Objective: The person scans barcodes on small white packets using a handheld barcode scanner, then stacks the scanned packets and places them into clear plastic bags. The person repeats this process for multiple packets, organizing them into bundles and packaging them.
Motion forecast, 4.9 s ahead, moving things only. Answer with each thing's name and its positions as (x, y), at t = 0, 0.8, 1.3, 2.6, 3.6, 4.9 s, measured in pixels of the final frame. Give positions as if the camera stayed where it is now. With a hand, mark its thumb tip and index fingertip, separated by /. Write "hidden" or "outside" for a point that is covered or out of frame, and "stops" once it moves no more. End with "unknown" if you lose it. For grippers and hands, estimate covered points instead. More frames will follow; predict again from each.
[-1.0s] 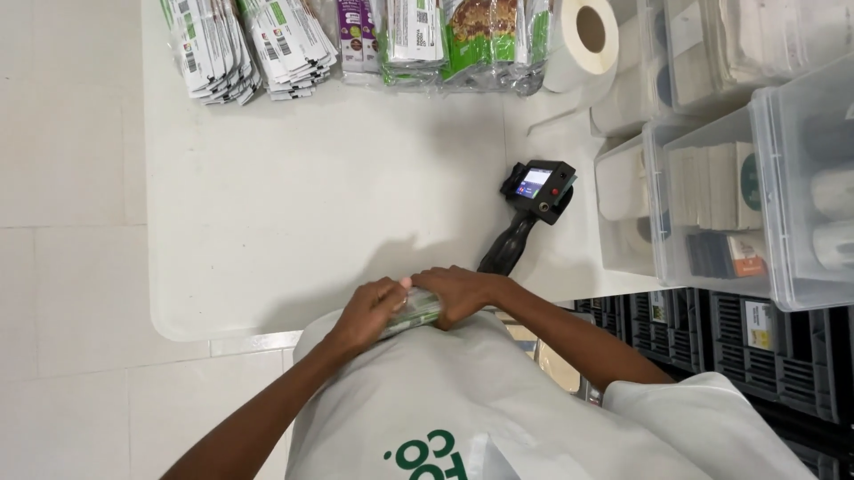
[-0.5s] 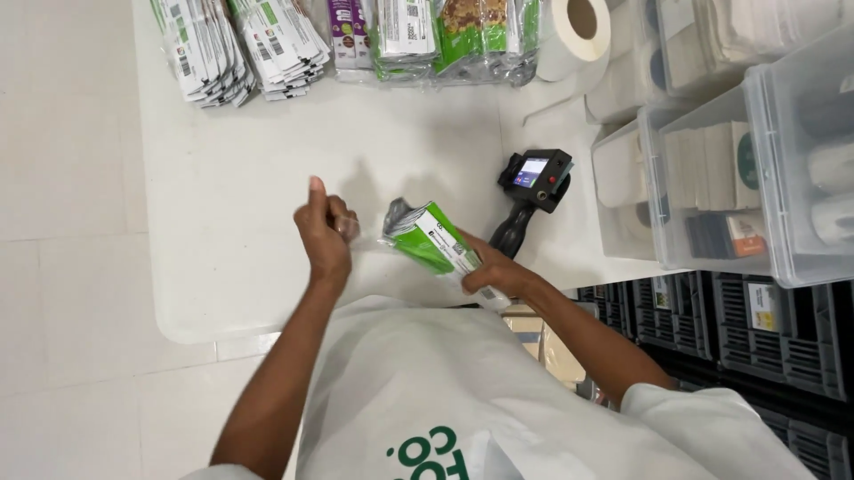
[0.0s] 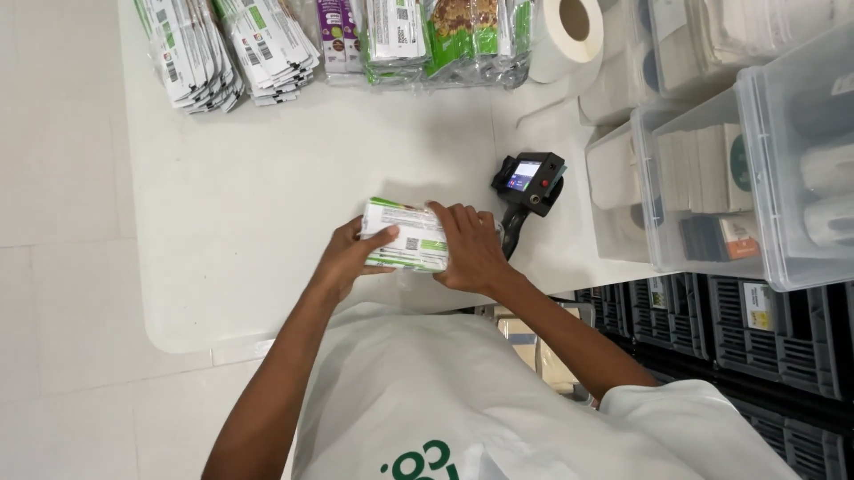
bundle of white and green packets: (411, 237) (404, 255) (404, 255) (404, 255) (404, 255) (403, 245)
bundle of white and green packets: (396, 29) (396, 29) (396, 29) (417, 201) (404, 185) (257, 276)
clear plastic bag: (424, 279) (422, 132) (446, 123) stops
clear plastic bag: (396, 37) (396, 37) (396, 37) (418, 197) (416, 222) (461, 135)
left hand: (401, 225)/(384, 217) (432, 142)/(380, 141) (394, 115)/(372, 109) (399, 192)/(400, 192) (384, 220)/(387, 264) (392, 284)/(394, 214)
right hand: (440, 268)/(431, 205) (450, 149)/(454, 118) (478, 156)/(495, 111) (440, 187)/(421, 174) (417, 226)/(422, 213) (507, 164)/(527, 142)

